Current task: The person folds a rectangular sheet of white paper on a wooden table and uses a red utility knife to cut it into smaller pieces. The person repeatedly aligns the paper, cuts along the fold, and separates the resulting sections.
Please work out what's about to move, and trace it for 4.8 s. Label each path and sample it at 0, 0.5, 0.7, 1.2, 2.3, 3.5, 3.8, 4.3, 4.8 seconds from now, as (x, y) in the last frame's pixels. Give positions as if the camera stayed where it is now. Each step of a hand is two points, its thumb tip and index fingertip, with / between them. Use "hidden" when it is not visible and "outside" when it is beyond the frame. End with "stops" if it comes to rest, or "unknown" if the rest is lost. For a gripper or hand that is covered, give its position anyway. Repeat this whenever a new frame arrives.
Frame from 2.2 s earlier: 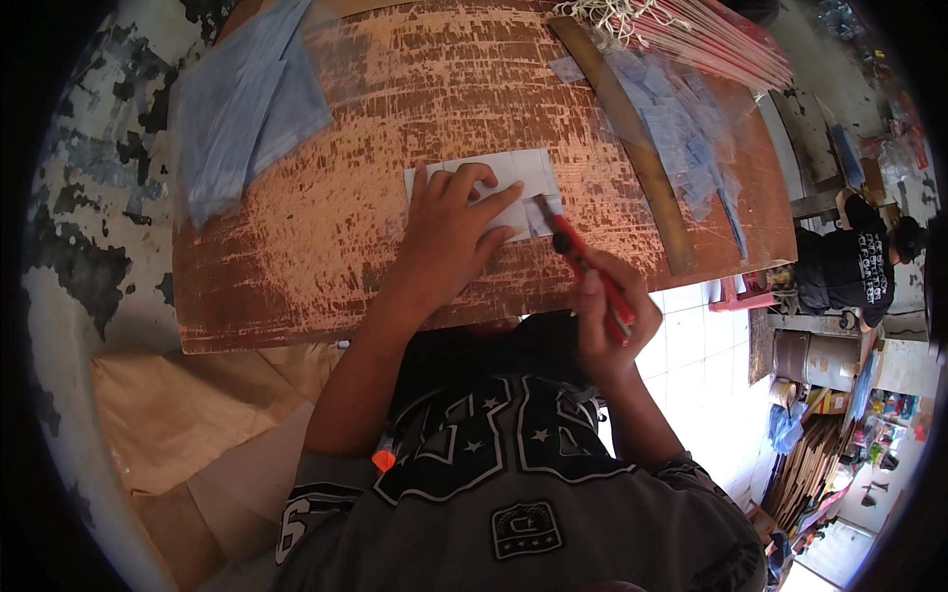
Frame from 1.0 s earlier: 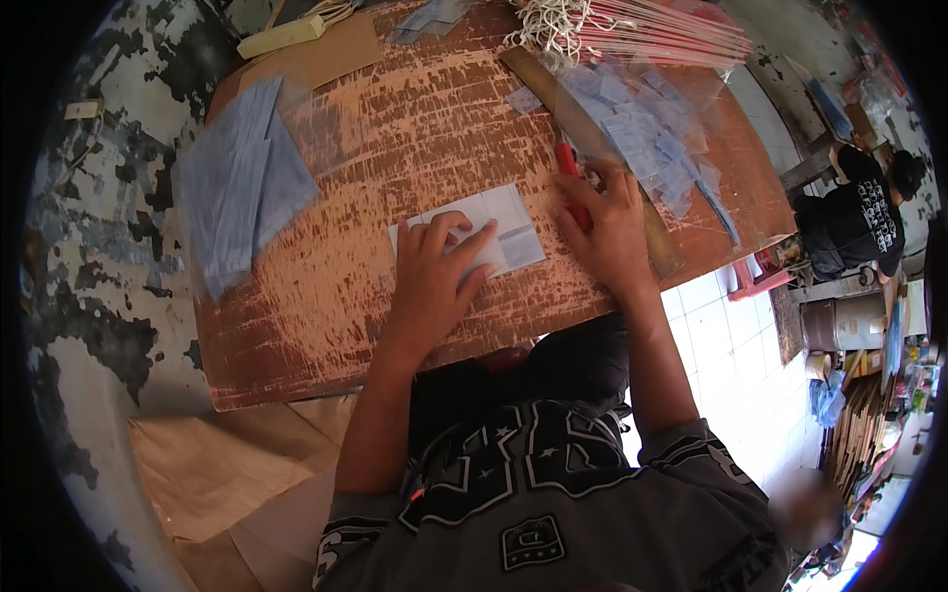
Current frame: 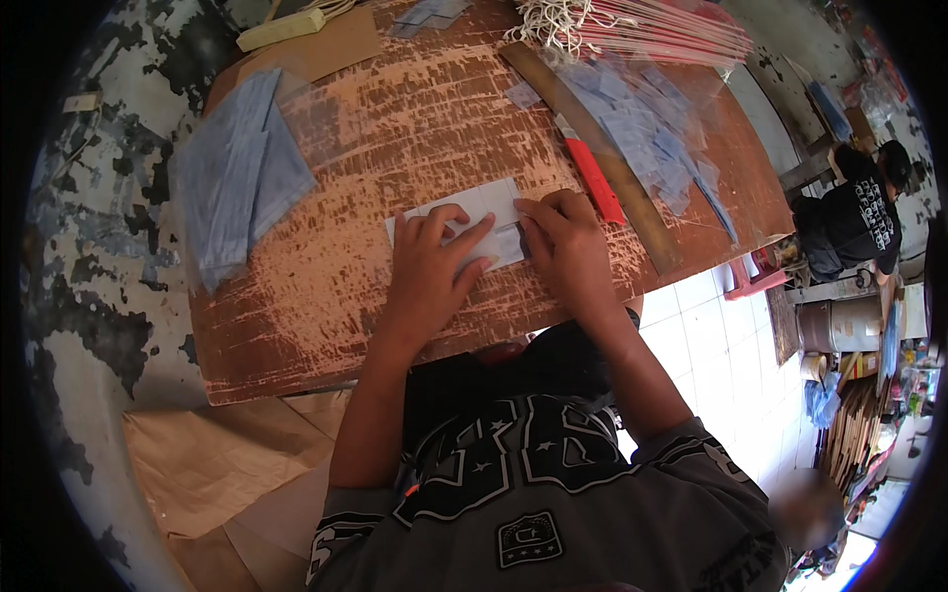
left hand: (486, 265)/(490, 222) (482, 259)/(491, 222) (472, 252)/(489, 224) (443, 250)/(439, 234) (409, 252)/(390, 255) stops

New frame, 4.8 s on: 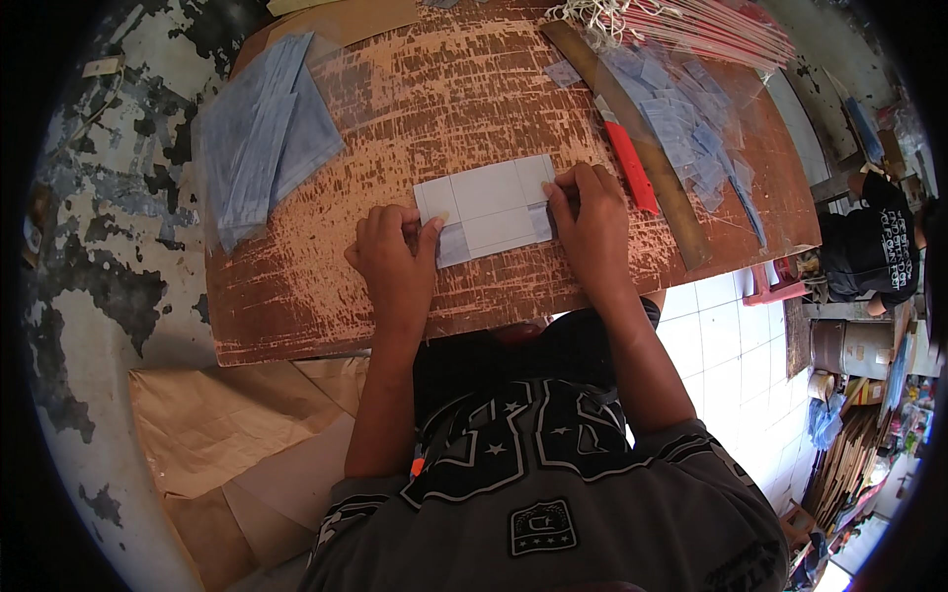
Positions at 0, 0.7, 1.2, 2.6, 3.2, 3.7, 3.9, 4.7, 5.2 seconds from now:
left hand: (439, 223)/(418, 221) (438, 224)/(416, 221) (436, 224)/(416, 198) (439, 226)/(433, 200) (439, 225)/(435, 201) (440, 226)/(434, 200) (452, 228)/(433, 202) (477, 254)/(430, 200) (476, 255)/(429, 200)
right hand: (551, 189)/(566, 190) (550, 191)/(543, 168) (550, 191)/(542, 169) (551, 189)/(562, 172) (553, 190)/(559, 174) (552, 191)/(554, 182) (537, 200)/(553, 185) (526, 234)/(553, 183) (528, 233)/(551, 185)

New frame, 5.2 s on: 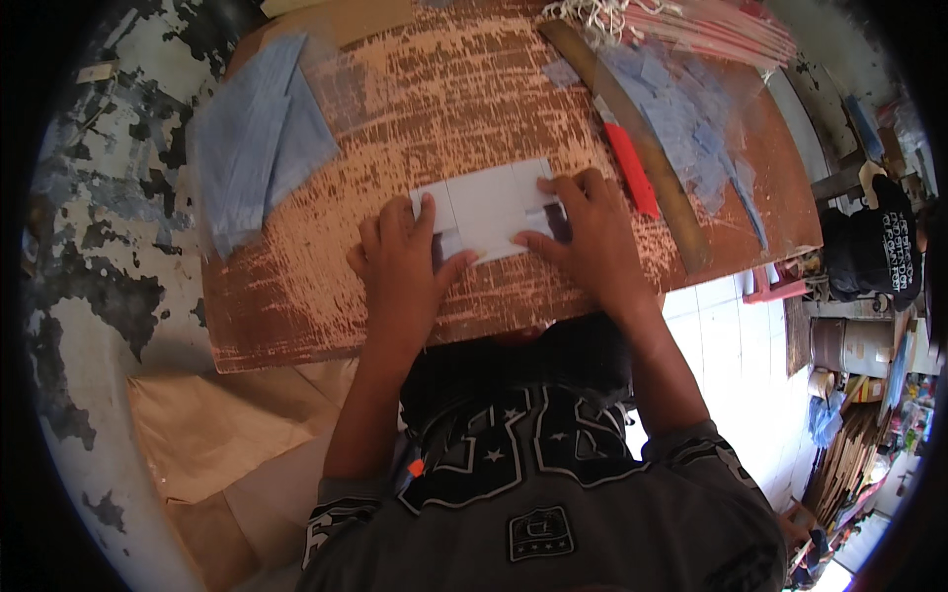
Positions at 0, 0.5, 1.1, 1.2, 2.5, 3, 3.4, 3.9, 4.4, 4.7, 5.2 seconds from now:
left hand: (474, 258)/(426, 203) (472, 257)/(488, 211) (503, 249)/(496, 222) (506, 247)/(498, 221) (507, 247)/(522, 193) (504, 248)/(536, 180) (505, 250)/(538, 176) (501, 252)/(542, 178) (503, 252)/(550, 179) stops
right hand: (526, 236)/(550, 187) (526, 238)/(548, 188) (526, 236)/(547, 186) (527, 236)/(546, 186) (527, 237)/(546, 185) (532, 234)/(547, 184) (537, 232)/(553, 185) (547, 237)/(557, 204) (554, 232)/(560, 208) (556, 227)/(561, 207) (641, 199)/(644, 177)

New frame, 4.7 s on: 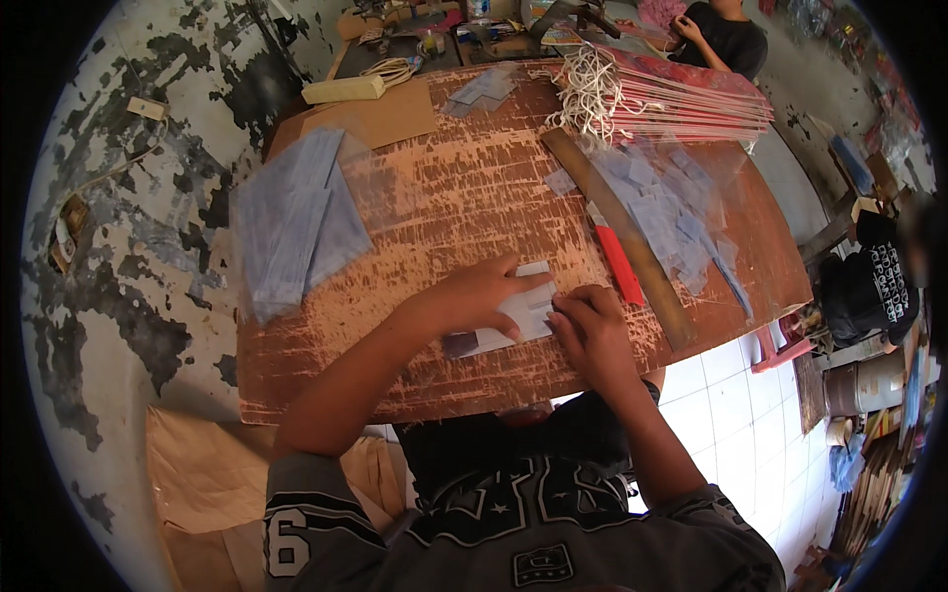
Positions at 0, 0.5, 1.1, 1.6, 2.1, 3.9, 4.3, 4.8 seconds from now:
right hand: (555, 319)/(559, 301) (627, 289)/(629, 270) (601, 446)/(615, 413) (591, 455)/(633, 409) (612, 440)/(643, 411) (592, 411)/(621, 369) (574, 423)/(583, 397) (570, 399)/(574, 375)

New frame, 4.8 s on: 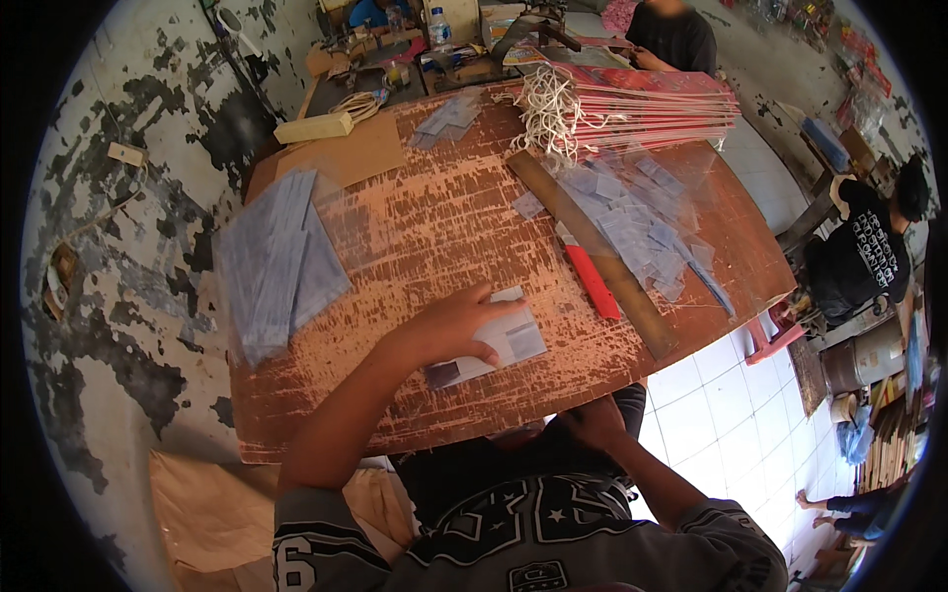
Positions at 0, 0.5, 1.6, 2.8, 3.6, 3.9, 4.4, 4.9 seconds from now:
right hand: (563, 415)/(564, 391) (618, 375)/(631, 355) (628, 398)/(610, 403) (617, 400)/(602, 406) stops

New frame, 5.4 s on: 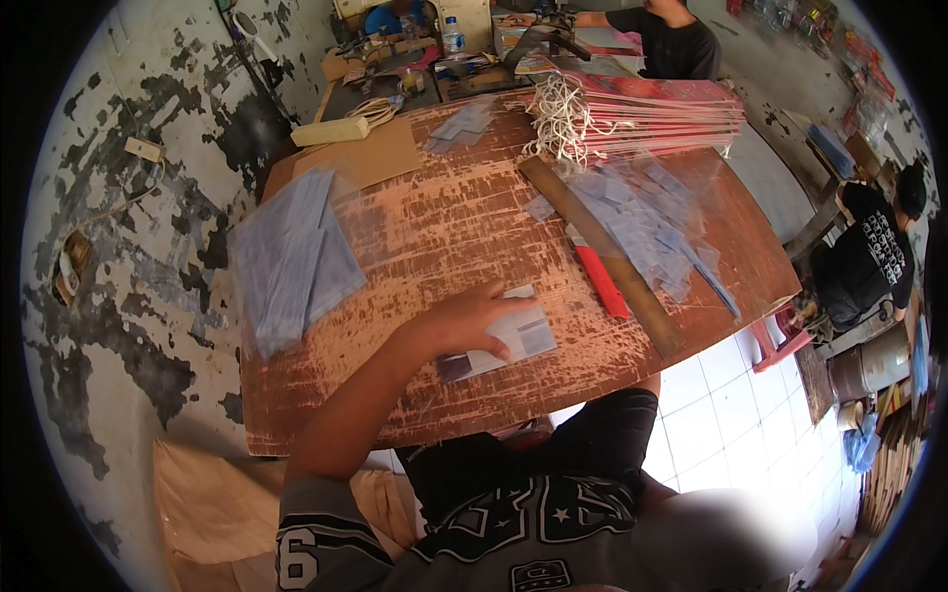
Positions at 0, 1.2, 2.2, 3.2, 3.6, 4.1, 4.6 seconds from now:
right hand: (630, 407)/(614, 414) (576, 417)/(581, 385) (564, 413)/(561, 389) (549, 420)/(547, 390) (549, 420)/(546, 394) (549, 421)/(546, 398) (549, 423)/(552, 404)

